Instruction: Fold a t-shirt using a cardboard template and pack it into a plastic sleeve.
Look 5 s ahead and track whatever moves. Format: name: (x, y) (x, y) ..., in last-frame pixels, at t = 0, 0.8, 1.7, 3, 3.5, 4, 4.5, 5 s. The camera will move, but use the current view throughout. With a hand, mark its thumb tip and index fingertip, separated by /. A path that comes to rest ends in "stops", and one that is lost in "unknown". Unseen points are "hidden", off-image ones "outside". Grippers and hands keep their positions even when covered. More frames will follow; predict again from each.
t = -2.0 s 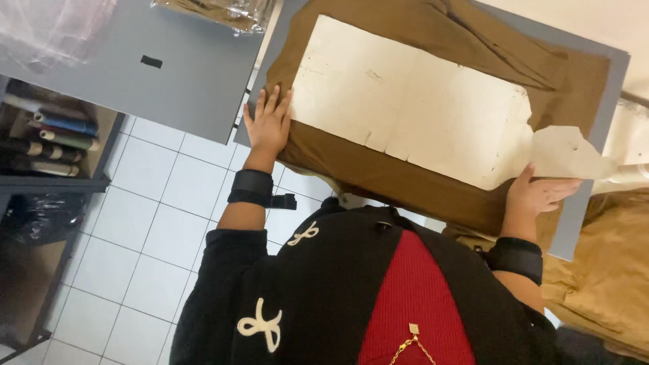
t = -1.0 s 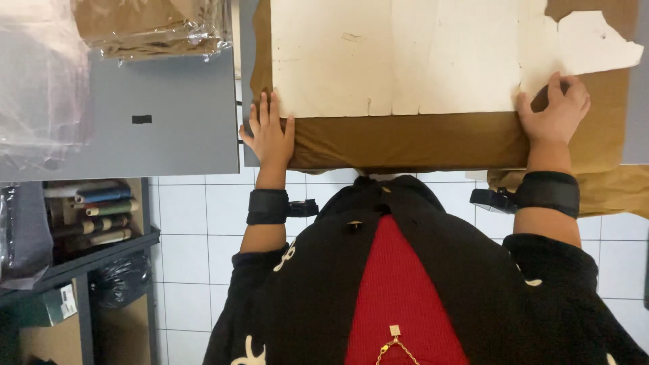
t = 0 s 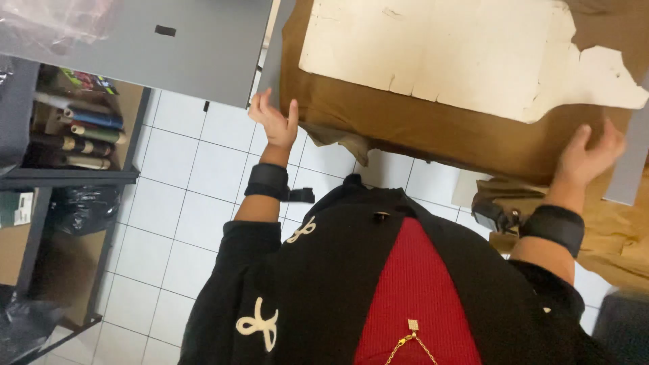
brown long-sleeved t-shirt: (451, 71) (390, 94) (419, 63) (404, 43) (403, 27) (423, 35) (432, 57) (427, 47)
left hand: (293, 98)/(271, 83) (290, 194)/(288, 195) outside (321, 64)/(331, 53) (321, 69)/(333, 42) (315, 68)/(320, 32) (312, 75)/(310, 41) (309, 74)/(302, 41)
right hand: (584, 136)/(606, 121) (510, 167)/(507, 167) (596, 85)/(586, 83) outside unknown

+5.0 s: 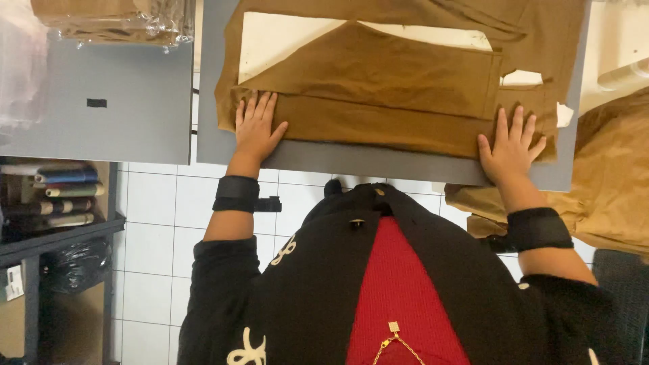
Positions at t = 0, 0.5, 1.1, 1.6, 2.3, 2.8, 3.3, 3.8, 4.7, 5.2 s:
brown long-sleeved t-shirt: (401, 76) (401, 76) (406, 64) (389, 61) (439, 50) (433, 56) (442, 48) (433, 49) (417, 56) (415, 60)
left hand: (286, 124)/(273, 94) (278, 124)/(264, 93) outside outside (293, 6)/outside (354, 174)/(366, 161) (389, 133)/(402, 126) (344, 43)/(368, 30) (320, 102)/(319, 98) (319, 98)/(318, 98)
right hand: (481, 138)/(504, 110) (473, 135)/(495, 106) (561, 3)/outside outside (623, 30)/(612, 35) (532, 81)/(542, 65) (410, 134)/(400, 92) (431, 158)/(425, 162) (419, 193)/(414, 182) (377, 166)/(378, 156)

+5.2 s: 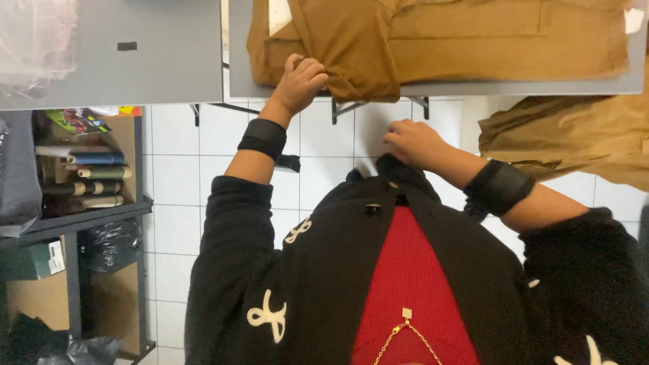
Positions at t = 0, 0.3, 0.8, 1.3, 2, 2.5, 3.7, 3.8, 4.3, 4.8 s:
brown long-sleeved t-shirt: (431, 30) (435, 34) (439, 36) (467, 36) (427, 36) (419, 47) (439, 44) (442, 43) (469, 26) (472, 30)
left hand: (325, 82)/(323, 81) (325, 85)/(327, 84) (331, 93)/(330, 91) (337, 97)/(331, 90) (347, 101)/(340, 76) (338, 94)/(332, 79) (328, 86)/(329, 80) (328, 84)/(327, 78) (318, 24)/(315, 26) (296, 28)/(289, 25)
right hand: (390, 152)/(391, 142) (349, 131)/(362, 123) (361, 121)/(352, 109) (364, 127)/(369, 127) (391, 125)/(391, 101) (428, 106)/(427, 105) (536, 127)/(535, 115) (551, 124)/(548, 117) (614, 15)/(610, 21) (556, 71)/(572, 38)

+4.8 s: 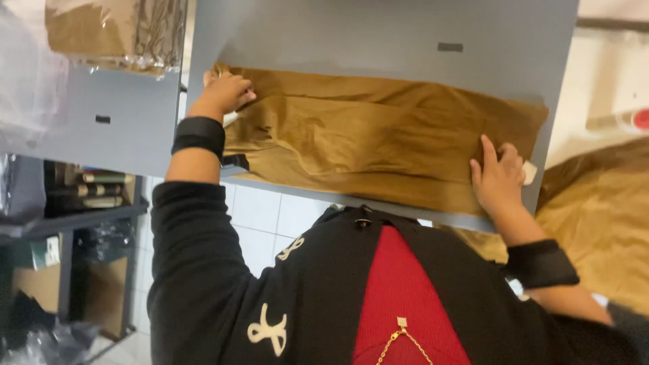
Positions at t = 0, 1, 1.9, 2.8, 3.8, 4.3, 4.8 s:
white cardboard folding template: (230, 119) (230, 119) (230, 119) (249, 113) (145, 98) (118, 79) (100, 174)
left hand: (253, 97)/(249, 93) (180, 41)/(183, 40) (244, 153)/(238, 136) (251, 114)/(242, 121) outside (97, 73)/(61, 39) (221, 190)/(214, 169)
right hand: (473, 164)/(484, 139) (494, 158)/(505, 139) (495, 151)/(500, 130) (500, 153)/(512, 130) unknown

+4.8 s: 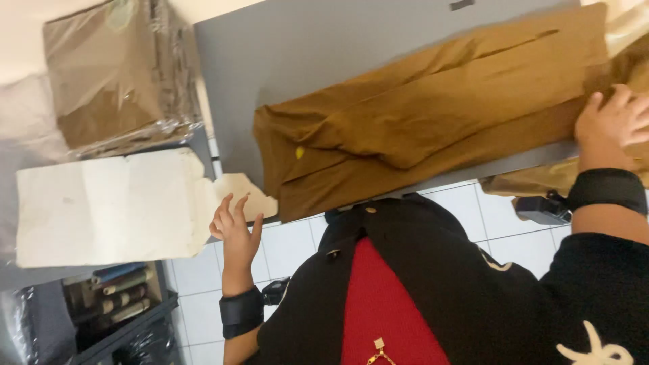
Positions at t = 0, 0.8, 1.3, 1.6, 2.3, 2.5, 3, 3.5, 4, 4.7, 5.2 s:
brown long-sleeved t-shirt: (441, 112) (407, 147) (461, 132) (472, 142) (426, 147) (426, 147) (417, 145) (464, 140) (420, 175) (417, 165) (440, 148)
left hand: (262, 215)/(248, 197) (325, 209)/(307, 188) (334, 203)/(326, 186) (340, 202)/(337, 183) (341, 194)/(338, 176) (340, 194)/(337, 176) (335, 200)/(326, 177) (338, 203)/(324, 183) (337, 212)/(323, 191) (340, 207)/(324, 187) (345, 207)/(330, 187)
right hand: (598, 94)/(619, 86) (588, 96)/(565, 107) (643, 62)/outside (600, 72)/(625, 56) (511, 152)/(518, 123) (515, 154)/(533, 118) (527, 105)/(526, 94) (530, 85)/(529, 61) (403, 219)/(394, 201) (407, 239)/(388, 219) (498, 125)/(504, 129)

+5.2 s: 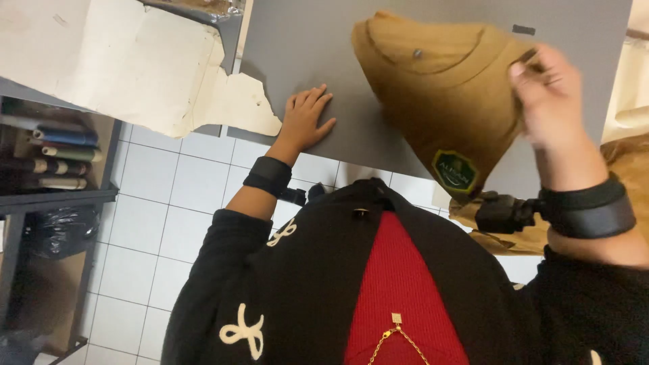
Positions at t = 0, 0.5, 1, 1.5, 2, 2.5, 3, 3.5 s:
brown long-sleeved t-shirt: (446, 91) (444, 97) (432, 108) (421, 111) (420, 113) (425, 114) (430, 109) (435, 114)
left hand: (332, 122)/(328, 94) (328, 120)/(329, 102) (363, 134)/(356, 121) (361, 136)/(352, 128) (356, 138)/(348, 136) (367, 98)/(366, 91) (395, 36)/(396, 33) (395, 48)/(390, 42)
right hand: (510, 72)/(514, 77) (488, 138)/(501, 138) (469, 172)/(478, 170) (397, 53)/(396, 39) (400, 36)/(407, 33) (489, 84)/(504, 75) (517, 78)/(532, 73) (475, 162)/(506, 141)

